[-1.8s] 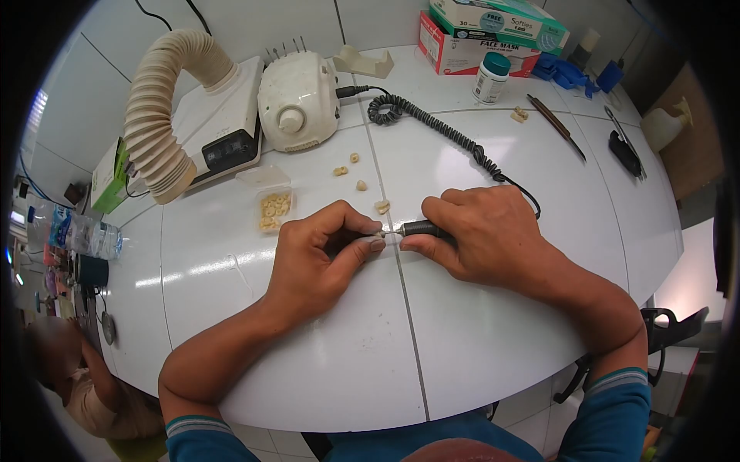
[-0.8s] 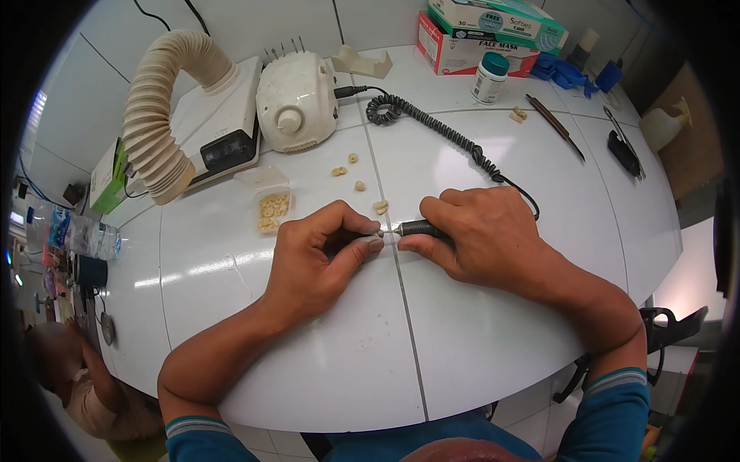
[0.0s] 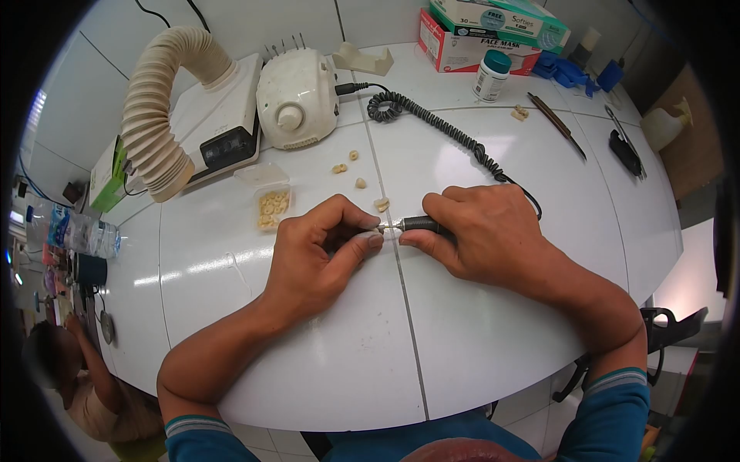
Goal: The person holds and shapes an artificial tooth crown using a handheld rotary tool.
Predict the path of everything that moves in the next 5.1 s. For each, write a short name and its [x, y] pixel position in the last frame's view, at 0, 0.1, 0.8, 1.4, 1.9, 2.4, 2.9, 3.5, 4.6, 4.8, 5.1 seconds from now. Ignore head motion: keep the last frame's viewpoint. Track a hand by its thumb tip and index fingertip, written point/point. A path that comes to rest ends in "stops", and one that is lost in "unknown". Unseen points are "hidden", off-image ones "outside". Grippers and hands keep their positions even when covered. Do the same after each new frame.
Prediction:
left hand: [368, 240]/[368, 231] [368, 239]/[369, 228] [367, 229]/[369, 216] [372, 234]/[371, 222] [370, 242]/[366, 225] [369, 245]/[363, 230] stops

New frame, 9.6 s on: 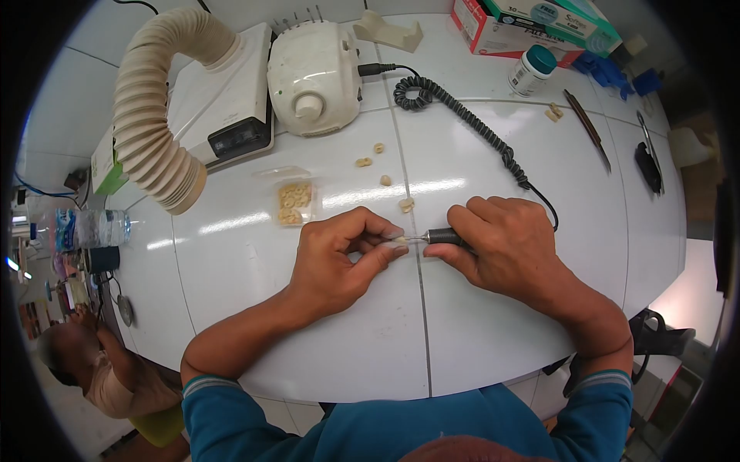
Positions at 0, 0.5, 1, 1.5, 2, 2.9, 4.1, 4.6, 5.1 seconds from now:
left hand: [389, 251]/[388, 237] [391, 253]/[390, 241] [391, 250]/[384, 233] [386, 248]/[391, 231] [385, 249]/[386, 237] [390, 254]/[385, 232] [401, 257]/[392, 243] stops

